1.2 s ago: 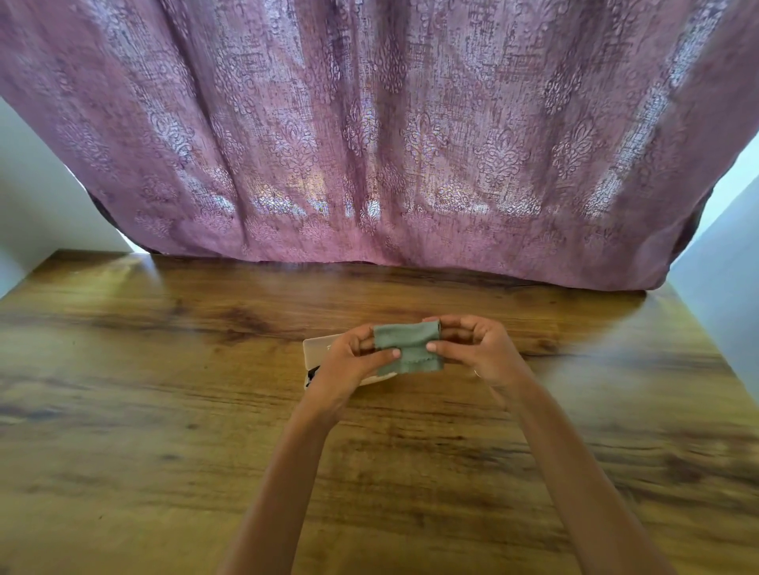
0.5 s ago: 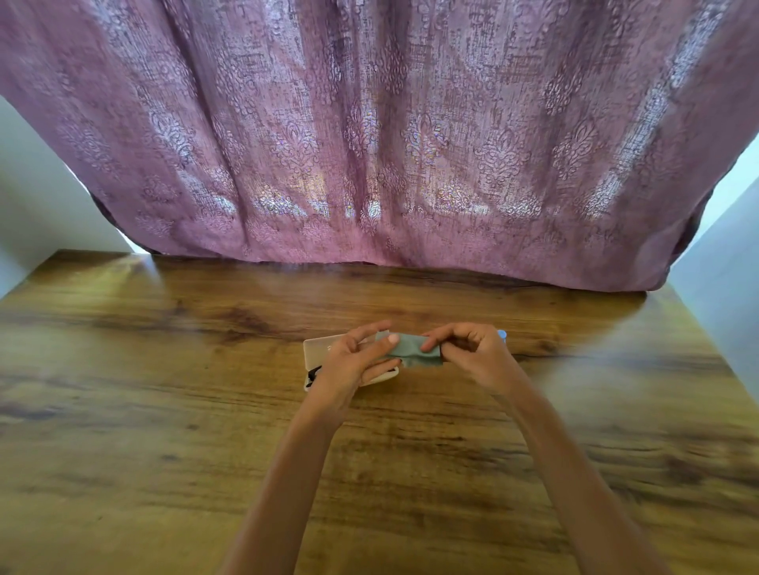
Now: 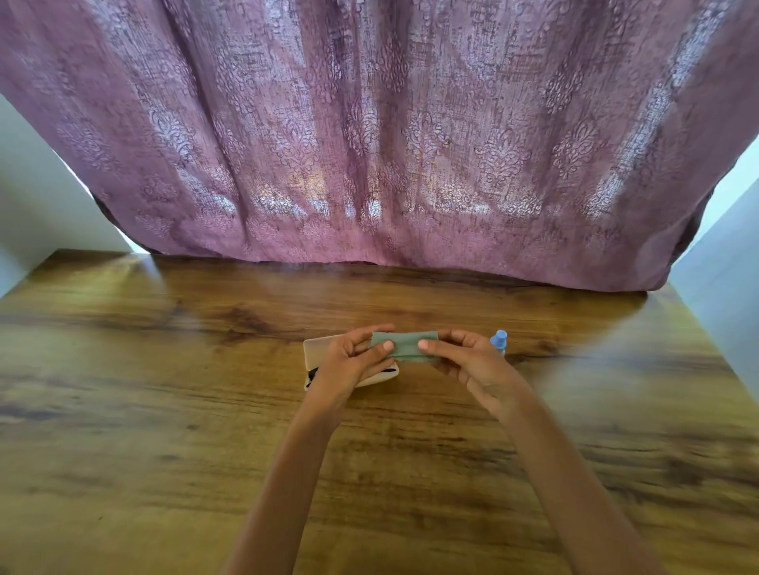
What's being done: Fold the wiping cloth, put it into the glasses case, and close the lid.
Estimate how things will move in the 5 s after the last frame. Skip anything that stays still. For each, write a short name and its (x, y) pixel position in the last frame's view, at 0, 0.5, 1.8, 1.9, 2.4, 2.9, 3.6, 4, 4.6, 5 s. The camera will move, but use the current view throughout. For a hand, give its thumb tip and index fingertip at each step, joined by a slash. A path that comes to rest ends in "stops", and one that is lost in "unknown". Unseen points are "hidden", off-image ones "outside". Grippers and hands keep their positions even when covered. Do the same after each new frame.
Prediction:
green wiping cloth: (406, 345) (425, 349) (376, 368) (376, 368) (376, 368) hidden hidden hidden hidden hidden
translucent glasses case: (338, 359) (338, 359) (360, 361) (360, 361) (365, 361) (366, 363) (366, 361) (374, 329) stops
left hand: (393, 343)/(394, 326) (308, 341)/(295, 341) (345, 360)/(331, 334) (358, 391)/(333, 333) (353, 390)/(334, 339) (343, 379)/(348, 350) (346, 387)/(348, 352) (361, 359)/(353, 324) (369, 356)/(346, 319) (367, 356)/(344, 318)
right hand: (421, 348)/(419, 337) (420, 343)/(426, 333) (377, 392)/(394, 311) (383, 399)/(390, 315) (389, 384)/(392, 331) (393, 378)/(393, 349) (402, 384)/(397, 358) (417, 347)/(409, 316) (451, 318)/(462, 307) (467, 352)/(499, 330)

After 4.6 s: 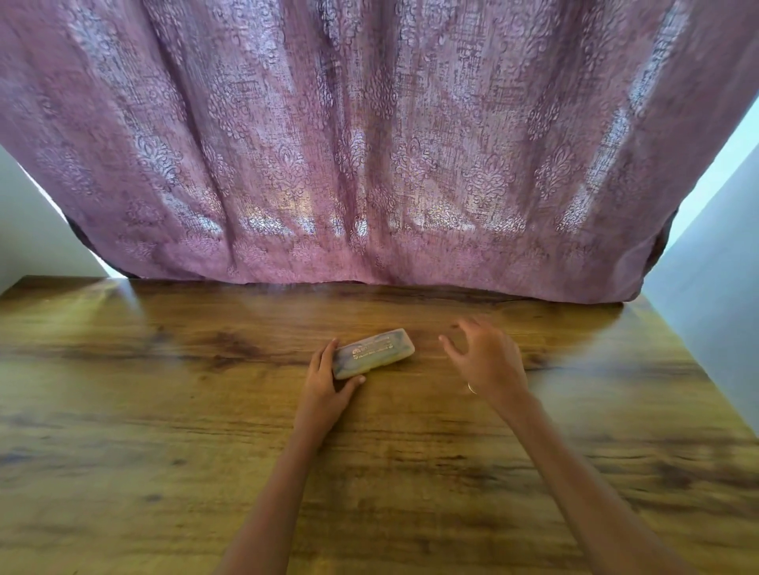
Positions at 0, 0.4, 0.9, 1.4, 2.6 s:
small clear bottle with blue cap: (485, 368) (486, 366) (459, 353) (436, 338) (452, 339)
left hand: (362, 377)/(337, 340) (360, 377)/(335, 339) (359, 376)/(336, 340) (356, 375)/(335, 341) (364, 372)/(336, 320)
right hand: (443, 335)/(454, 324) (460, 369)/(490, 346) (445, 366)/(455, 353) (422, 352)/(432, 340) (439, 358)/(461, 337)

